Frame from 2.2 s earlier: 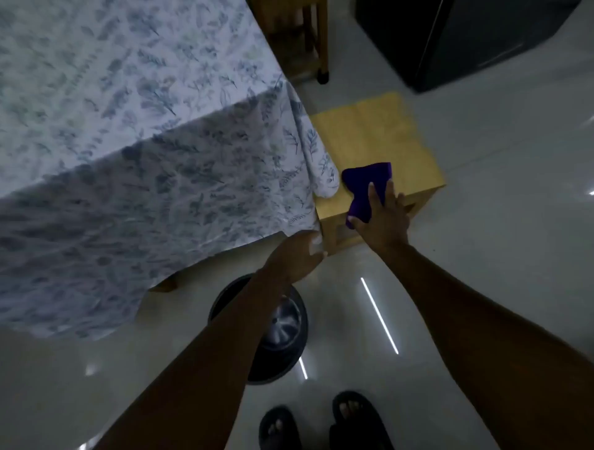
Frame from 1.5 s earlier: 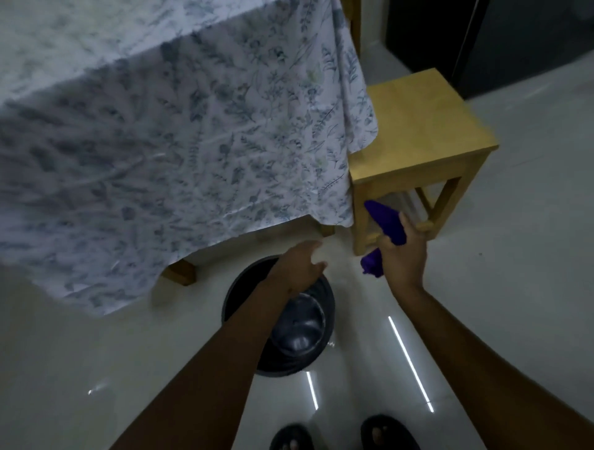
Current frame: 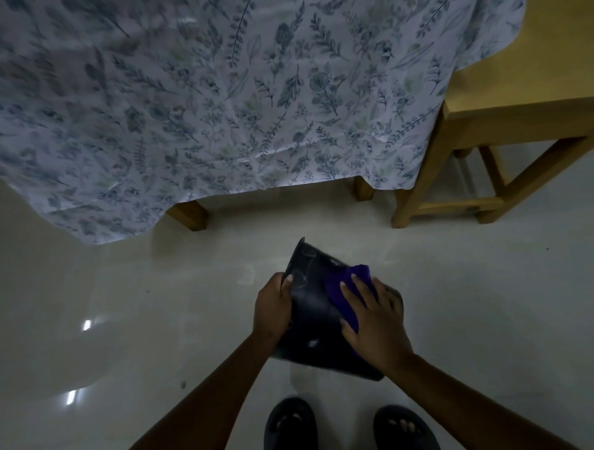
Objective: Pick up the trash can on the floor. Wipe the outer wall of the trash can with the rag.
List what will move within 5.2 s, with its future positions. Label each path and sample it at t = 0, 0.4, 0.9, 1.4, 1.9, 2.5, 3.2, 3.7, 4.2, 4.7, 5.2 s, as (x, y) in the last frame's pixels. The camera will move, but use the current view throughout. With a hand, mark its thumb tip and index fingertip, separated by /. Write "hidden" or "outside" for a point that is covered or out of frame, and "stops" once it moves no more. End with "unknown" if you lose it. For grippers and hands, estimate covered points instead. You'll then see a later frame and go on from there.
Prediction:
purple rag: (348, 291) (346, 303) (346, 306) (329, 315) (332, 303) (349, 309) (341, 311) (343, 306) (339, 311) (351, 291) (346, 310)
black plastic trash can: (327, 314) (327, 314) (328, 310) (325, 325) (325, 323) (325, 321) (321, 322) (321, 322) (320, 324) (329, 300) (332, 294)
left hand: (289, 274)/(292, 284) (291, 277)/(290, 284) (289, 277)/(289, 285) (285, 280)/(283, 293) (286, 274)/(286, 288) (288, 267)/(287, 281) (291, 263)/(291, 278) (289, 260)/(288, 278) (286, 265)/(286, 282) (295, 268)/(294, 271) (297, 257)/(294, 261)
right hand: (340, 321)/(344, 286) (333, 301)/(339, 272) (334, 317)/(333, 284) (318, 312)/(314, 284) (319, 287)/(319, 263) (340, 285)/(344, 267) (329, 293)/(329, 269) (332, 279)/(335, 262) (326, 294)/(327, 273) (341, 276)/(345, 255) (332, 321)/(331, 290)

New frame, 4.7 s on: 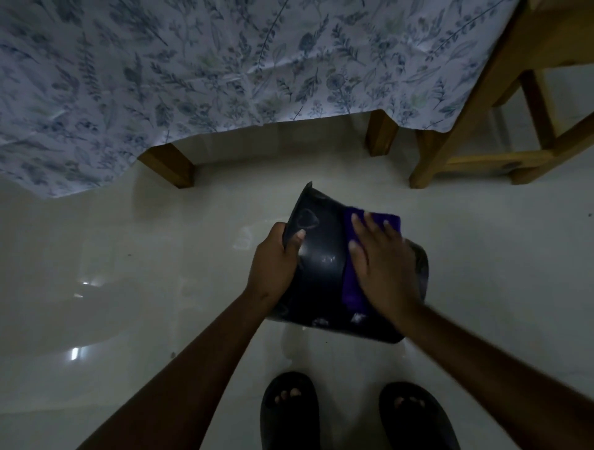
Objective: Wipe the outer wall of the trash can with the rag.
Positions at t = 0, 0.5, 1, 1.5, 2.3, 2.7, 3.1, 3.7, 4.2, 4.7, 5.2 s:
purple rag: (368, 258) (362, 281) (352, 275) (345, 272) (362, 246) (361, 243) (366, 252) (362, 256) (372, 235) (369, 249) (367, 253)
black plastic trash can: (340, 269) (344, 261) (346, 264) (346, 261) (342, 268) (345, 262) (345, 263) (344, 261) (351, 250) (341, 265) (340, 268)
left hand: (300, 229)/(298, 233) (302, 215)/(299, 221) (298, 221)/(297, 230) (299, 217)/(298, 226) (304, 228)/(299, 228) (311, 209)/(305, 212) (310, 213)/(303, 218) (313, 205)/(305, 215) (301, 239)/(303, 242) (295, 210)/(296, 230) (289, 222)/(293, 240)
right hand: (356, 240)/(361, 215) (344, 294)/(344, 257) (337, 283)/(335, 250) (328, 285)/(324, 248) (355, 229)/(356, 205) (348, 230)/(351, 202) (358, 238)/(356, 211) (350, 255)/(350, 226) (352, 210)/(356, 185) (359, 220)/(362, 199) (358, 208)/(358, 199)

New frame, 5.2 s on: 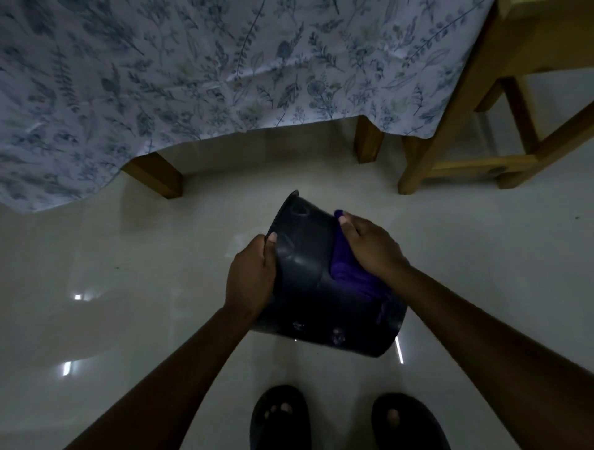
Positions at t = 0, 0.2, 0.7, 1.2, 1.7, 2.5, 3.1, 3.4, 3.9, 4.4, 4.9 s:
purple rag: (353, 262) (344, 288) (340, 293) (330, 300) (326, 296) (359, 245) (360, 252) (353, 261) (356, 265) (363, 272) (369, 271)
black plastic trash can: (325, 278) (326, 275) (324, 282) (328, 275) (328, 275) (335, 257) (350, 243) (349, 269) (333, 286) stops
left hand: (272, 233)/(277, 251) (269, 234)/(273, 254) (264, 244)/(266, 266) (274, 227)/(276, 248) (271, 230)/(274, 250) (276, 239)/(275, 251) (290, 209)/(294, 233) (293, 227)/(298, 255) (287, 229)/(288, 258) (288, 224)/(287, 252) (299, 242)/(298, 242)
right hand: (342, 217)/(343, 208) (315, 293)/(329, 254) (305, 304)/(325, 262) (306, 333)/(305, 286) (305, 322)/(302, 281) (346, 232)/(352, 203) (343, 256)/(344, 221) (338, 240)/(342, 212) (339, 241)/(336, 216) (355, 235)/(355, 213) (353, 234)/(353, 211)

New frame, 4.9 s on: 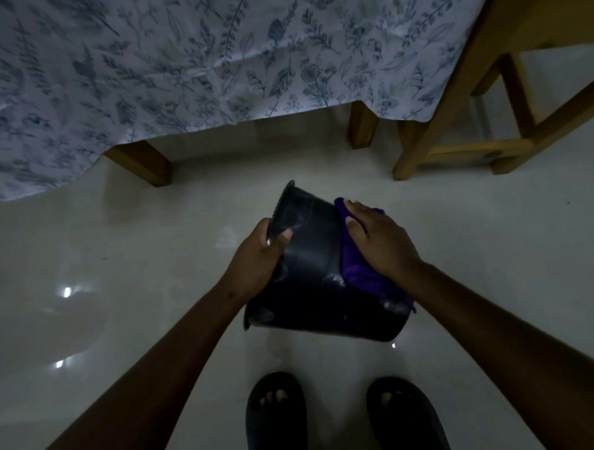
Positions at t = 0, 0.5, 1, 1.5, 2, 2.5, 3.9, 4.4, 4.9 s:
purple rag: (364, 256) (357, 263) (347, 257) (356, 251) (349, 245) (339, 260) (346, 255) (348, 258) (342, 259)
black plastic trash can: (325, 269) (324, 275) (321, 275) (335, 253) (338, 245) (326, 289) stops
left hand: (292, 227)/(291, 227) (292, 208)/(289, 221) (289, 210)/(283, 225) (287, 214)/(289, 223) (290, 205)/(292, 217) (294, 210)/(292, 230) (283, 228)/(282, 243) (279, 233)/(283, 244) (279, 231)/(280, 246)
right hand: (348, 219)/(348, 195) (346, 240)/(347, 212) (336, 233)/(336, 207) (337, 253)/(340, 217) (329, 246)/(330, 211) (326, 229)/(327, 206) (329, 219)/(333, 200) (329, 226)/(329, 204) (321, 224)/(324, 203)

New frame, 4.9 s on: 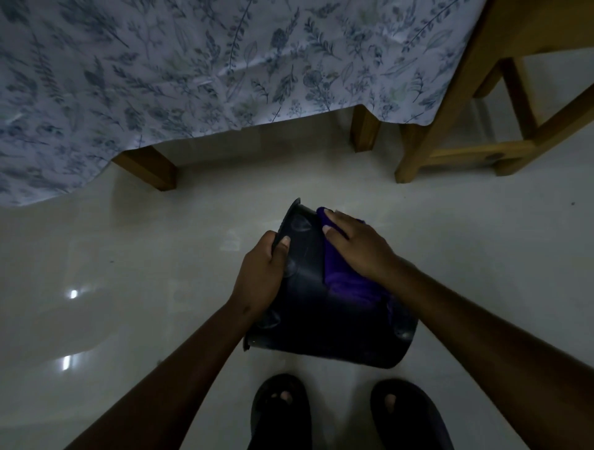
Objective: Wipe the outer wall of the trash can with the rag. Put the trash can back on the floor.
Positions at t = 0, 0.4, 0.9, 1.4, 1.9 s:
purple rag: (345, 262) (342, 283) (380, 271) (411, 241) (401, 259)
black plastic trash can: (327, 292) (330, 283) (323, 300) (274, 222) (281, 237)
left hand: (283, 235)/(284, 249) (284, 225)/(285, 241) (282, 243)/(281, 263) (293, 302)/(312, 275) (341, 305)/(331, 279)
right hand: (324, 227)/(327, 207) (314, 294)/(325, 247) (367, 237)/(361, 234) (419, 202)/(409, 187) (407, 221)/(402, 202)

